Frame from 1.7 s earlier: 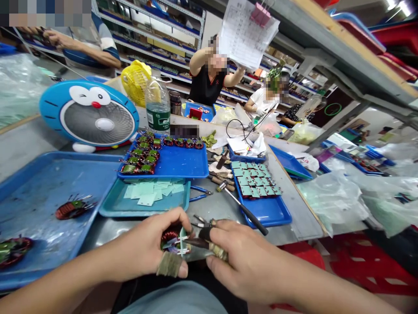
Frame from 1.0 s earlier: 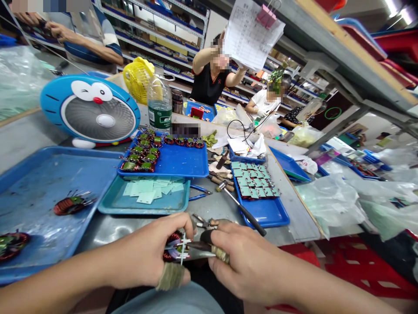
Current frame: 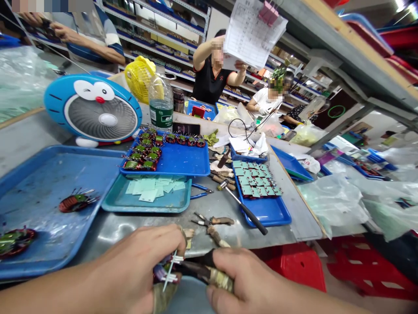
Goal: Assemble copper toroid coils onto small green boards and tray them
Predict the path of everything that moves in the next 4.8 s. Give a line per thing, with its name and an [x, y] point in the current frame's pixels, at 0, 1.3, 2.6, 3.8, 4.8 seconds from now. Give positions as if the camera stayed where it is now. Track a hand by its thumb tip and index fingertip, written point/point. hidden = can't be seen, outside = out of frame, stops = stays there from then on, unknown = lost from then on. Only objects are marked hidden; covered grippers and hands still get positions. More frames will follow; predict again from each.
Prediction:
copper toroid coil with green board: [167, 271] [163, 287] [170, 226] [151, 213] [191, 229]
pointed pliers with cream taped handles: [210, 275] [215, 289] [218, 244] [215, 246] [209, 254]
left hand: [169, 282]/[173, 271] [172, 302]/[170, 290] [187, 238]/[183, 213] [144, 190]/[172, 202] unknown
right hand: [214, 297]/[221, 286] outside/[224, 299] [211, 252]/[203, 235] [208, 253]/[204, 240] [197, 250]/[207, 229]

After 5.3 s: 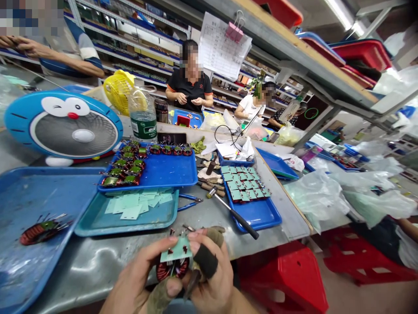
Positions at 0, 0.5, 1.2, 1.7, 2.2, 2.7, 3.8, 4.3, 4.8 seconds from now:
copper toroid coil with green board: [174, 258] [175, 255] [169, 238] [115, 226] [117, 231] [129, 232] [151, 283] [155, 292] [158, 296]
pointed pliers with cream taped handles: [194, 279] [197, 282] [210, 253] [211, 257] [211, 261] [213, 258] [185, 287] [188, 294] [187, 296]
right hand: [183, 280]/[193, 247] [187, 274]/[193, 247] [193, 255]/[203, 226] [202, 257]/[206, 241] [203, 257]/[206, 243] [206, 255]/[206, 242] [196, 308]/[202, 301] [202, 310]/[203, 308] outside/[209, 310]

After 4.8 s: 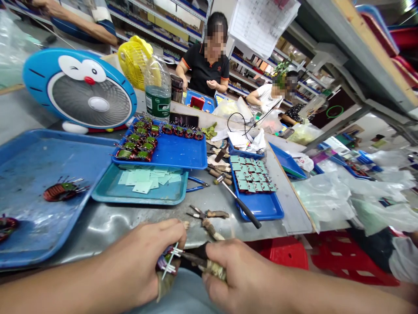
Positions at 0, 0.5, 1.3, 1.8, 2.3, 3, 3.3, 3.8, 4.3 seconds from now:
copper toroid coil with green board: [168, 260] [169, 237] [155, 201] [151, 189] [152, 193] [153, 197] [156, 215] [161, 232] [162, 237]
pointed pliers with cream taped handles: [208, 265] [207, 244] [221, 228] [219, 222] [215, 201] [221, 202] stops
flat pliers with brown wrapped handles: [206, 219] [206, 219] [206, 219] [206, 219] [206, 219] [208, 225] [210, 230] [186, 239] [189, 253]
left hand: [161, 266]/[175, 261] [173, 241]/[181, 233] [150, 205]/[170, 188] [137, 171]/[162, 179] unknown
right hand: [209, 282]/[216, 279] [206, 256]/[213, 257] [208, 238]/[201, 219] [212, 223]/[209, 215] [209, 208]/[209, 207] unknown

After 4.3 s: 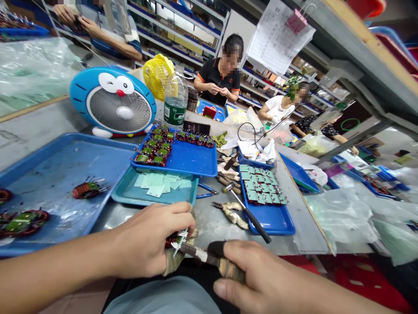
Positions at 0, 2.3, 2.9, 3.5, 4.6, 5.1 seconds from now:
copper toroid coil with green board: [176, 242] [176, 259] [172, 239] [180, 212] [186, 215] [191, 217]
flat pliers with brown wrapped handles: [210, 259] [224, 264] [227, 248] [239, 229] [232, 232] [235, 220]
left hand: [177, 252]/[189, 243] [178, 259]/[185, 256] [183, 250]/[189, 226] [194, 230]/[194, 202] [202, 222]/[190, 201] [205, 225]/[194, 202]
right hand: [225, 295]/[233, 281] [229, 305]/[228, 288] [220, 279]/[220, 267] [226, 256]/[232, 257] [217, 242]/[214, 237] [208, 237]/[207, 232]

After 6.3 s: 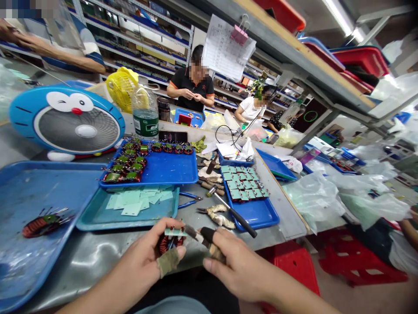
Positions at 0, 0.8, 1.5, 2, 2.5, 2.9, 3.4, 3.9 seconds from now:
copper toroid coil with green board: [171, 240] [172, 251] [178, 241] [178, 234] [174, 223] [196, 234] [177, 243] [167, 263]
flat pliers with brown wrapped handles: [205, 242] [203, 251] [211, 248] [208, 236] [207, 229] [211, 222] [217, 236] [209, 259]
left hand: [186, 247]/[186, 232] [193, 259]/[187, 253] [196, 249]/[191, 241] [192, 237]/[187, 237] [191, 226]/[184, 215] [193, 254]/[194, 214] [190, 255]/[190, 224] [181, 274]/[185, 249]
right hand: [210, 263]/[213, 259] [224, 261]/[219, 262] [225, 259]/[223, 259] [225, 242]/[220, 242] [197, 240]/[197, 227] [214, 223]/[203, 214] [205, 247]/[203, 239] [216, 287]/[216, 277]

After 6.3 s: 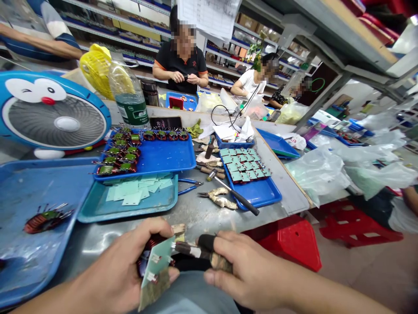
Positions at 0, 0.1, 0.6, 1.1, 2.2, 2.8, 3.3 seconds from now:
copper toroid coil with green board: hidden [156, 261] [152, 246] [155, 242] [167, 237] [172, 242] [169, 235]
flat pliers with brown wrapped handles: [202, 254] [203, 255] [200, 231] [197, 227] [197, 239] [208, 243] [202, 233]
right hand: [209, 282]/[217, 271] [210, 281]/[221, 271] [203, 239]/[195, 214] [201, 238]/[194, 214] [200, 260]/[207, 254] [215, 257]/[215, 252] [218, 238]/[215, 236]

